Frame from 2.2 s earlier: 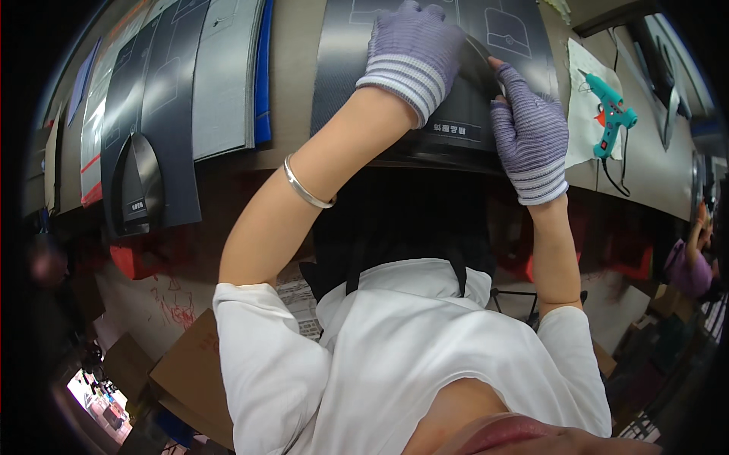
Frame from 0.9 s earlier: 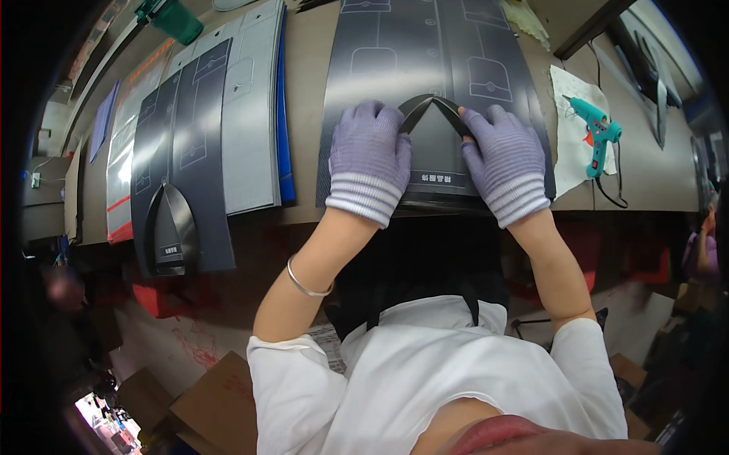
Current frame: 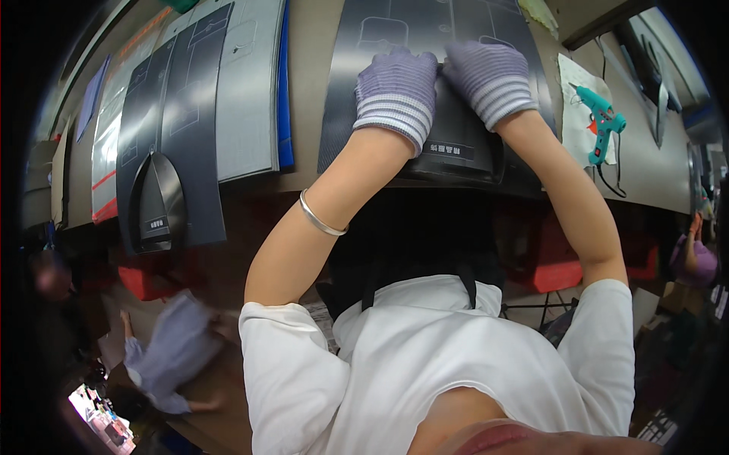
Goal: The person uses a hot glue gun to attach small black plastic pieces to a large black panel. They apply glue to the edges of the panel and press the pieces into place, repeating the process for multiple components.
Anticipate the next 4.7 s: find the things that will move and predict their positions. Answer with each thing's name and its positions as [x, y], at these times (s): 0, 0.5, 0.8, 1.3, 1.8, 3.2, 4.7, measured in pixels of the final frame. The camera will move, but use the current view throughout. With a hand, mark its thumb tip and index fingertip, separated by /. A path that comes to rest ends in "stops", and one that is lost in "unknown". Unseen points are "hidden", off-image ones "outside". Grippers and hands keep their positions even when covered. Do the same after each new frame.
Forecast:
black plastic collar strip: [444, 171] [448, 170] [450, 171] [442, 173] [442, 171] [461, 190] [466, 188]
left hand: [426, 80]/[418, 68] [425, 80]/[419, 71] [425, 83]/[419, 72] [410, 90]/[410, 70] [413, 92]/[413, 81] [414, 121]/[422, 92] [416, 113]/[426, 90]
right hand: [450, 61]/[460, 62] [455, 50]/[466, 49] [462, 62]/[442, 50] [498, 54]/[492, 41] [490, 127]/[492, 108] [542, 7]/[547, 10] [551, 21]/[566, 28]

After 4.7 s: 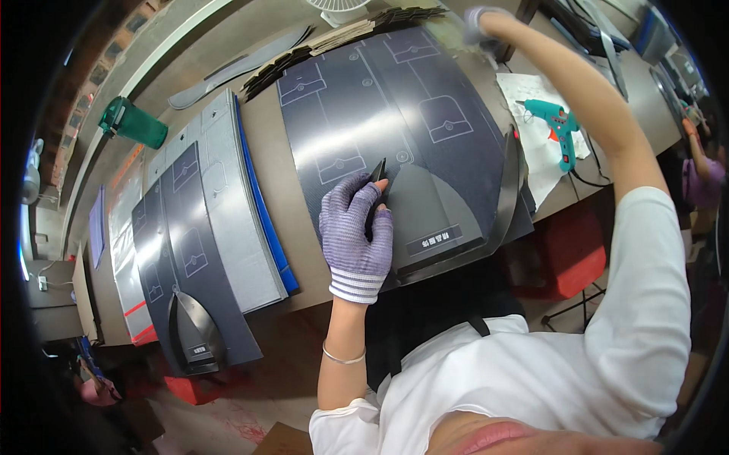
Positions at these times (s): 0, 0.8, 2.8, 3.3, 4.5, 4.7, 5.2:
black plastic collar strip: [442, 262] [442, 258] [419, 269] [423, 262] [437, 279] stops
teal hot glue gun: [557, 122] [565, 131] [439, 225] [436, 219] [481, 185] [458, 211] [445, 209]
long translucent glue stick: hidden [661, 160] [522, 142] [520, 142] [607, 207] [615, 241] [585, 167]
left hand: [377, 211]/[377, 187] [530, 116]/[552, 101] [318, 216]/[299, 198] [341, 200]/[324, 178] [468, 233]/[450, 197] [561, 234]/[552, 205] [551, 284]/[548, 256]
right hand: [468, 38]/[485, 36] [597, 129]/[595, 113] [451, 259]/[430, 214] [441, 246]/[432, 204] [461, 219]/[461, 186] [463, 231]/[452, 198] [441, 223]/[450, 195]

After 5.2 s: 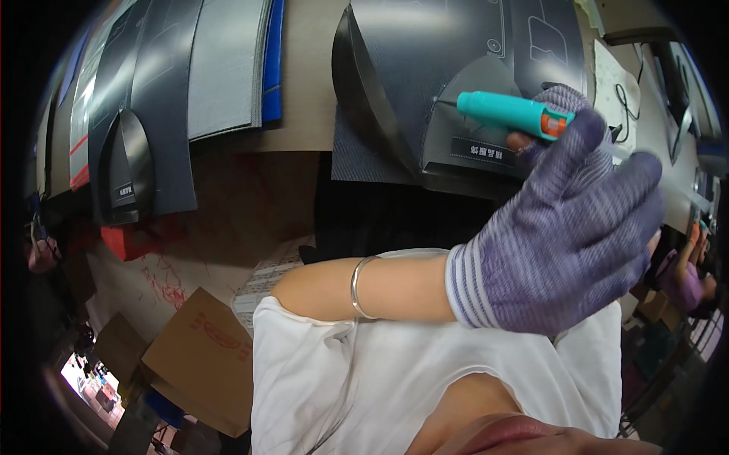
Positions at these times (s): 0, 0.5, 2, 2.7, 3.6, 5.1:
teal hot glue gun: [518, 114] [522, 124] [561, 90] [559, 91] [572, 98] [565, 84]
long translucent glue stick: [672, 184] [664, 163] [668, 204] [679, 186] [649, 245] [670, 132]
left hand: [604, 265]/[625, 235] [561, 285]/[579, 255] [595, 301]/[623, 249] [577, 376]/[612, 345] [417, 120]/[410, 65] [430, 96]/[441, 81]
right hand: [505, 126]/[523, 106] [499, 149]/[524, 114] [536, 110]/[554, 90] [537, 112]/[554, 89] [542, 106]/[562, 96] [550, 104]/[563, 81]

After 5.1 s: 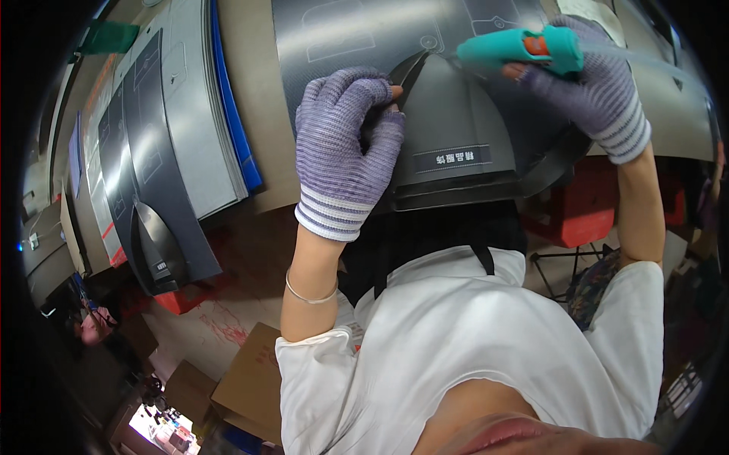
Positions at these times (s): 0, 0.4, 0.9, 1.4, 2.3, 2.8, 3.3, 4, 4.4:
teal hot glue gun: [524, 49] [516, 44] [545, 68] [581, 122] [574, 143] [656, 44] [625, 43] stops
long translucent glue stick: [661, 66] [656, 67] [676, 113] [691, 139] [681, 118] hidden [694, 116] stops
left hand: [390, 113]/[394, 95] [391, 112]/[395, 94] [390, 110]/[394, 92] [393, 111]/[394, 93] [389, 109]/[391, 89] [386, 113]/[390, 92] [373, 114]/[381, 91] [383, 115]/[387, 94] [389, 115]/[391, 95]
right hand: [520, 76]/[526, 45] [512, 76]/[539, 55] [541, 103]/[552, 65] [570, 142]/[588, 108] [585, 183]/[604, 144] [647, 54]/[643, 48] [633, 87]/[639, 75] [511, 139]/[509, 88] [512, 139]/[497, 90]

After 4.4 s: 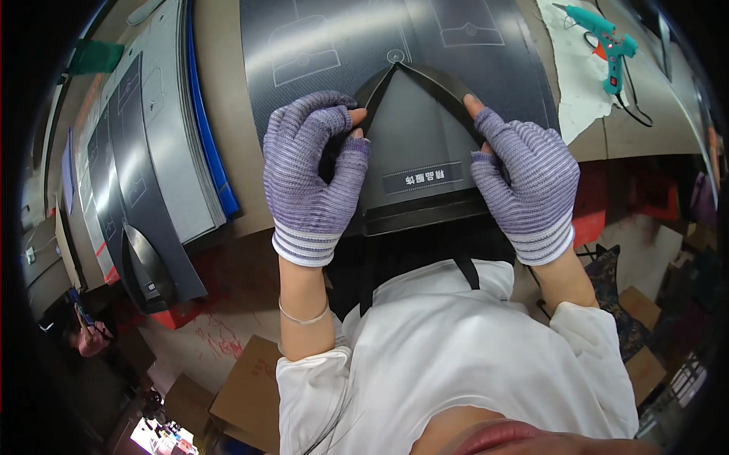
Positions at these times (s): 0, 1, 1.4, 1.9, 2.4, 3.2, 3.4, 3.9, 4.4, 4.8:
black plastic collar strip: [425, 212] [424, 215] [425, 215] [424, 215] [429, 212] [427, 185] [428, 200] [428, 202] [418, 214] [439, 233]
left hand: [357, 136]/[357, 116] [365, 125]/[366, 96] [369, 126]/[366, 97] [371, 127]/[370, 98] [373, 128]/[373, 100] [368, 104]/[369, 86] [365, 115]/[365, 89] [367, 154]/[367, 117] [343, 141]/[352, 109] [375, 150]/[380, 120]
right hand: [487, 152]/[468, 102] [434, 99]/[416, 73] [451, 98]/[425, 68] [444, 95]/[417, 68] [444, 94]/[419, 68] [434, 77]/[419, 60] [437, 93]/[422, 72] [449, 131]/[419, 87] [598, 115]/[597, 102] [592, 48]/[593, 43]

